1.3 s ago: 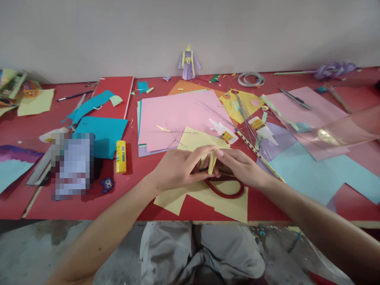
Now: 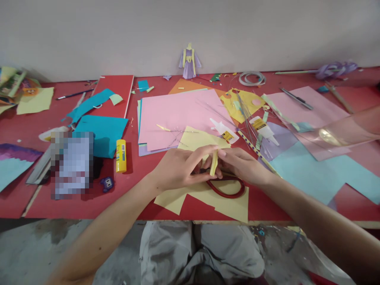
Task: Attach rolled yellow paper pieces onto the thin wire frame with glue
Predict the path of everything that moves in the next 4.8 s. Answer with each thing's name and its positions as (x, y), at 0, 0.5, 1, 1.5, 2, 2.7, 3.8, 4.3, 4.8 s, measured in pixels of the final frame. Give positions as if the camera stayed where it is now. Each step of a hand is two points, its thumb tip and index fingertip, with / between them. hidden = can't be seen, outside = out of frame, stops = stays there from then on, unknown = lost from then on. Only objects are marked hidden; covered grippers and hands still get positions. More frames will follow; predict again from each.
right hand: (217, 152)/(207, 169) (214, 155)/(211, 172) (212, 156)/(212, 172) (210, 159)/(215, 173) stops

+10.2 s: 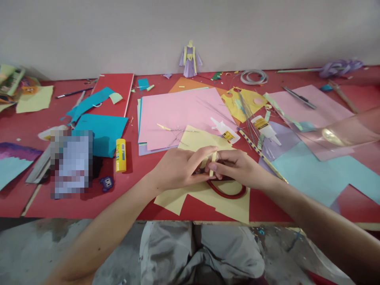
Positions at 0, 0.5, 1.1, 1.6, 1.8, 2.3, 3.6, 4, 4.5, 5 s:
rolled yellow paper tube: (213, 164) (213, 164) (213, 166) (213, 164) (214, 164) (215, 164) (215, 168) (216, 171) stops
left hand: (214, 176)/(216, 149) (215, 177)/(216, 150) (216, 178)/(216, 152) (215, 176)/(215, 150) (217, 177)/(215, 149) (218, 180)/(216, 149) (218, 183)/(219, 153) (218, 188)/(222, 154) (220, 190)/(224, 158) (219, 192)/(225, 158)
right hand: (206, 167)/(215, 175) (206, 168)/(214, 176) (207, 174)/(212, 177) (207, 171)/(211, 177) (208, 170)/(215, 178) (210, 169)/(219, 181) (217, 164)/(215, 174) (224, 159)/(210, 175) (221, 163)/(207, 174) (224, 163)/(210, 177)

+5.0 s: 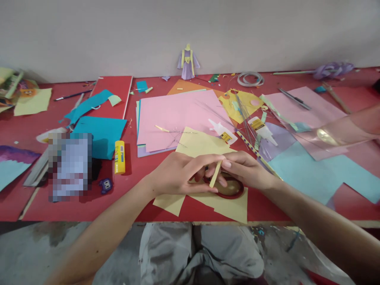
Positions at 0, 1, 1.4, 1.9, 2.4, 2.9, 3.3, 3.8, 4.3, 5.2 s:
left hand: (217, 192)/(223, 158) (215, 184)/(221, 158) (214, 183)/(221, 157) stops
right hand: (221, 164)/(208, 177) (214, 166)/(209, 176) (213, 167)/(209, 175) (208, 176)/(210, 179) stops

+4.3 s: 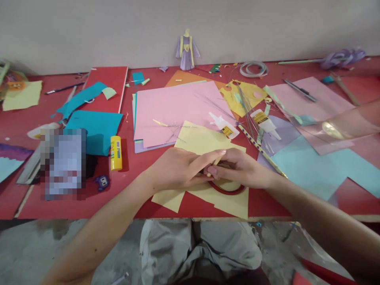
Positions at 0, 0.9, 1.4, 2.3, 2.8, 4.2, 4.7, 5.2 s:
left hand: (213, 178)/(221, 151) (213, 177)/(221, 151) (213, 177)/(221, 151) (214, 178)/(221, 152) (215, 179)/(219, 153) (215, 183)/(220, 154) (215, 180)/(219, 152) (214, 173)/(214, 143)
right hand: (207, 171)/(208, 177) (208, 172)/(209, 177) (207, 172)/(208, 177) (208, 172)/(208, 177) (206, 171)/(209, 178) (215, 160)/(211, 171) (213, 161)/(211, 170) (207, 164)/(211, 168)

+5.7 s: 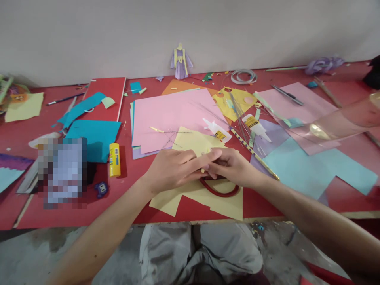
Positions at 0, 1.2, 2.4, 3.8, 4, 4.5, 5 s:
rolled yellow paper tube: (204, 168) (204, 159) (220, 151) (240, 136) (249, 140) (228, 140) (220, 139)
thin wire frame with yellow paper tip: (171, 132) (171, 132) (171, 132) (178, 136) (179, 135) (180, 136) (182, 138)
left hand: (205, 172)/(215, 149) (207, 174)/(207, 145) (168, 142)/(176, 132) (174, 137)/(175, 126) (177, 135)/(177, 128) (178, 138)/(177, 131) (179, 140)/(178, 133)
right hand: (200, 167)/(209, 171) (198, 173)/(206, 173) (207, 160)/(204, 161) (242, 133)/(243, 142) (250, 129)/(250, 143) (220, 142)/(212, 136) (213, 146)/(209, 148)

